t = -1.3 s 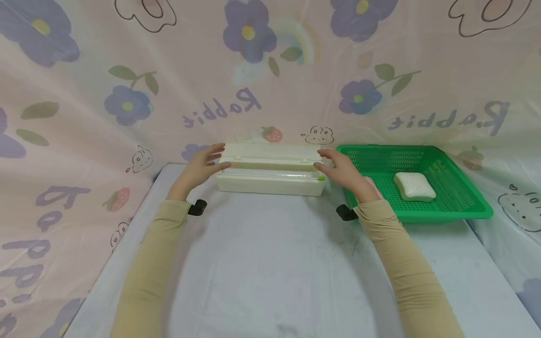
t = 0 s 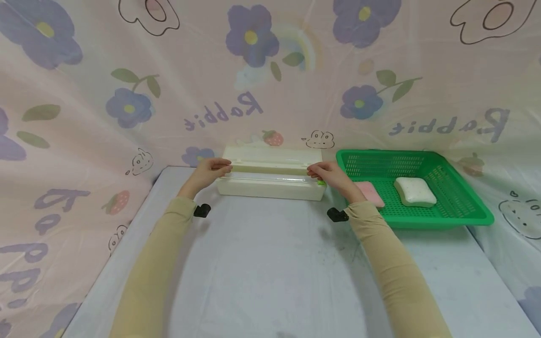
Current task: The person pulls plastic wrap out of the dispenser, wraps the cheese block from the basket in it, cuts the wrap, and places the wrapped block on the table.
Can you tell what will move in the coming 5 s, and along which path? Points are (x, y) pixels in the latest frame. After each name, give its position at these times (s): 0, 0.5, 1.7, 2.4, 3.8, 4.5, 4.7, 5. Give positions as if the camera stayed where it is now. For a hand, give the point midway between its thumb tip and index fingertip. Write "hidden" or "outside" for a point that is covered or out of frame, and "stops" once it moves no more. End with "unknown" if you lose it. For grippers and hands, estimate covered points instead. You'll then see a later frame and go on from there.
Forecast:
right hand: (312, 168) (310, 174) (308, 182) (308, 178) (309, 173) (311, 171) stops

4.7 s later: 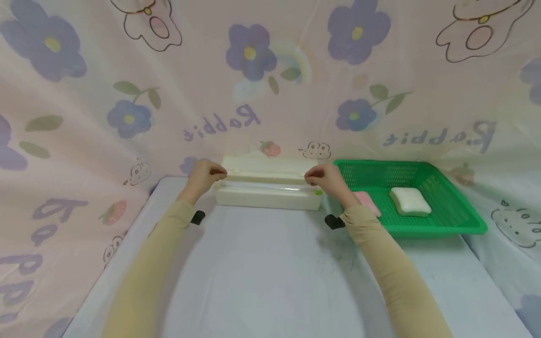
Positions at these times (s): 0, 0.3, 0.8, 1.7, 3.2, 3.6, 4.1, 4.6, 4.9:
clear plastic wrap sheet: (267, 183) (267, 181) (266, 180) (265, 174) (263, 171) (262, 196) (261, 230) (263, 237) (264, 239)
left hand: (227, 175) (226, 174) (223, 169) (214, 158) (198, 151) (191, 193) (196, 265) (214, 276) (216, 276)
right hand: (308, 178) (309, 176) (311, 170) (315, 159) (328, 162) (330, 210) (320, 276) (316, 299) (313, 299)

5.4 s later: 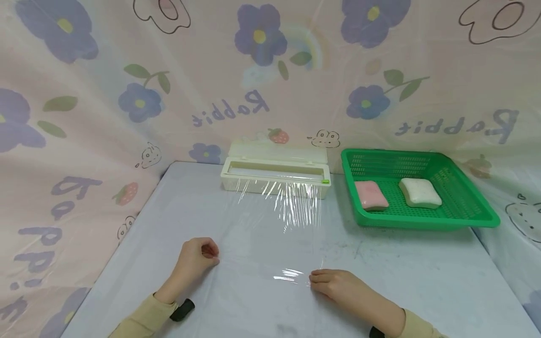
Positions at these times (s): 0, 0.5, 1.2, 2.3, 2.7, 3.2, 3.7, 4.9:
pink cheese block: (371, 195) (371, 195) (371, 195) (371, 195) (371, 195) (369, 192) (370, 189) (368, 158)
right hand: (320, 290) (322, 303) (374, 223) (392, 169) (386, 176) (383, 182) (381, 184) (391, 151)

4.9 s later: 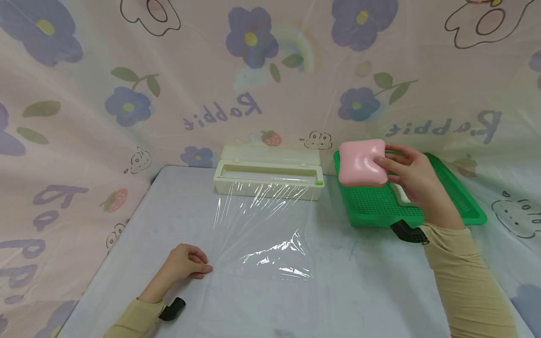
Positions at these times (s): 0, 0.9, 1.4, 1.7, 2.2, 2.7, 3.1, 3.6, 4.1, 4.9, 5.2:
pink cheese block: (362, 163) (284, 206) (271, 219) (268, 223) (264, 230) (263, 235) (265, 235) (261, 237) (259, 234) (262, 230) (262, 230)
left hand: (210, 269) (209, 269) (209, 268) (208, 266) (208, 265) (207, 265) (207, 265) (207, 265) (208, 264) (208, 260) (205, 254)
right hand: (383, 153) (299, 196) (285, 212) (283, 215) (278, 223) (276, 226) (273, 222) (266, 224) (273, 221) (288, 228) (295, 257)

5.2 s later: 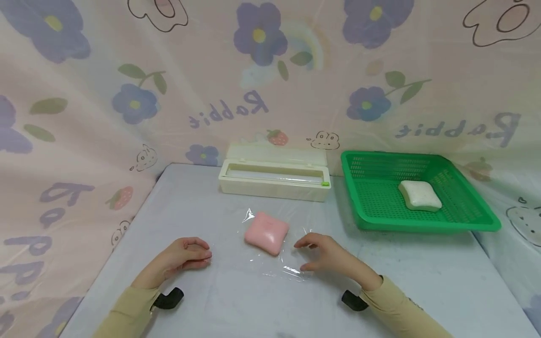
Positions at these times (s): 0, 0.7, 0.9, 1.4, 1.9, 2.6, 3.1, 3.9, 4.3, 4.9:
pink cheese block: (266, 233) (266, 233) (266, 233) (266, 233) (266, 233) (267, 231) (267, 229) (270, 214) (271, 205) (274, 199)
clear plastic wrap sheet: (266, 234) (267, 231) (268, 230) (268, 228) (269, 227) (269, 224) (269, 223) (270, 210) (272, 203) (274, 198)
left hand: (209, 254) (211, 234) (214, 223) (221, 222) (220, 227) (254, 240) (257, 237) (261, 214) (261, 197) (263, 186)
right hand: (300, 260) (314, 269) (315, 260) (314, 251) (320, 243) (279, 248) (277, 244) (285, 212) (287, 202) (290, 194)

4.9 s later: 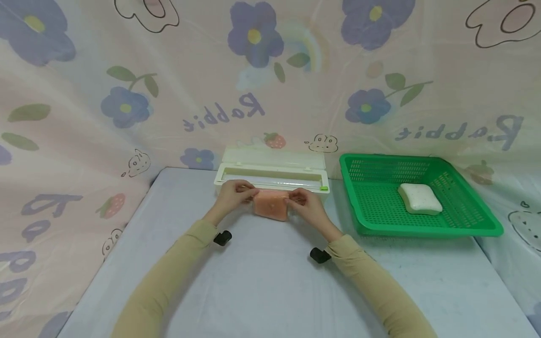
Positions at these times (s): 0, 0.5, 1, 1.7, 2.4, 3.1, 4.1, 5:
clear plastic wrap sheet: (271, 203) (272, 202) (273, 202) (272, 202) (273, 202) (275, 203) (276, 203) (290, 199)
left hand: (260, 191) (259, 194) (250, 200) (242, 196) (238, 195) (263, 195) (261, 195) (320, 181)
right hand: (288, 199) (289, 200) (306, 207) (311, 203) (311, 206) (310, 205) (315, 207) (325, 188)

